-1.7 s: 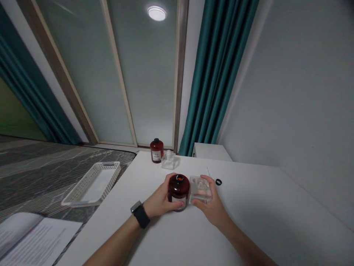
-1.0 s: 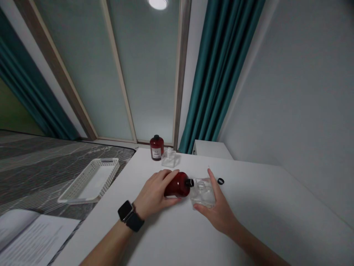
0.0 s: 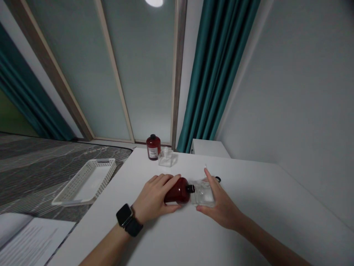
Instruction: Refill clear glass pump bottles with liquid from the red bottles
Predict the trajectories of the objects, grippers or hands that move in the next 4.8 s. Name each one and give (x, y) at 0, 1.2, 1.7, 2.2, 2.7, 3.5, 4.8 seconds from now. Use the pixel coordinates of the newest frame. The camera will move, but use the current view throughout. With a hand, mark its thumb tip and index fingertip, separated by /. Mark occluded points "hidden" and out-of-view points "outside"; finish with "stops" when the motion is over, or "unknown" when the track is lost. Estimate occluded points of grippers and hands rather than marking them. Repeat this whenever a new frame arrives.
square clear glass bottle: (203, 193) (208, 189) (208, 189) (207, 189) (207, 188) (204, 183) (202, 183)
left hand: (178, 205)/(182, 177) (183, 206)/(182, 177) (183, 206)/(182, 176) (182, 206)/(182, 176) (183, 205)/(181, 176) (180, 201)/(176, 173) (181, 200)/(175, 174)
right hand: (198, 206)/(204, 169) (203, 205)/(201, 164) (203, 204)/(201, 163) (204, 204)/(201, 163) (204, 204)/(198, 162) (201, 199)/(192, 157) (201, 198)/(189, 156)

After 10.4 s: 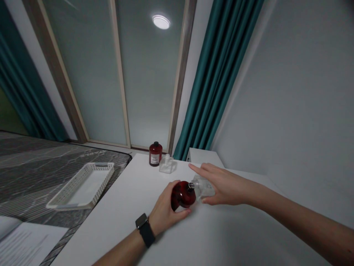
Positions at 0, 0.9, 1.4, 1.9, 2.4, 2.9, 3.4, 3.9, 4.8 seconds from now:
right hand: (203, 201)/(189, 165) (204, 201)/(188, 165) (204, 201)/(187, 166) (204, 203)/(186, 166) (204, 203)/(185, 167) (204, 202)/(184, 167) stops

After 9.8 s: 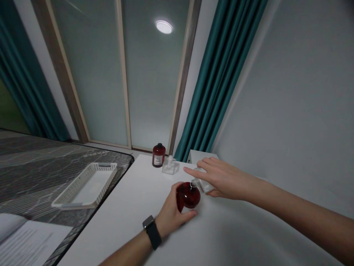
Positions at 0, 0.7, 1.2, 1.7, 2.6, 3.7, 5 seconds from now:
right hand: (208, 191)/(185, 170) (208, 192)/(184, 170) (209, 191)/(185, 170) (209, 188)/(184, 170) (208, 184)/(183, 171) (204, 176)/(184, 167) (201, 175)/(182, 166)

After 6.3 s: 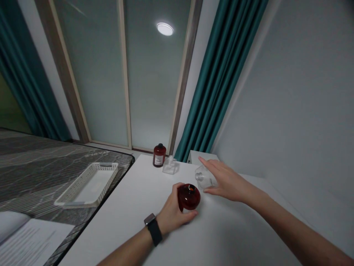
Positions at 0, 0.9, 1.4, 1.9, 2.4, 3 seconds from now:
square clear glass bottle: (205, 177) (206, 178) (198, 173) (194, 172) (195, 171) (196, 175)
left hand: (194, 212)/(186, 186) (198, 215)/(189, 187) (183, 169)/(186, 174) (189, 166)/(191, 166) (192, 174)/(187, 161) (189, 182)/(188, 167)
right hand: (204, 190)/(197, 158) (201, 180)/(205, 173) (194, 175)/(199, 167) (191, 178)/(194, 161) (203, 177)/(202, 169) (203, 183)/(204, 170)

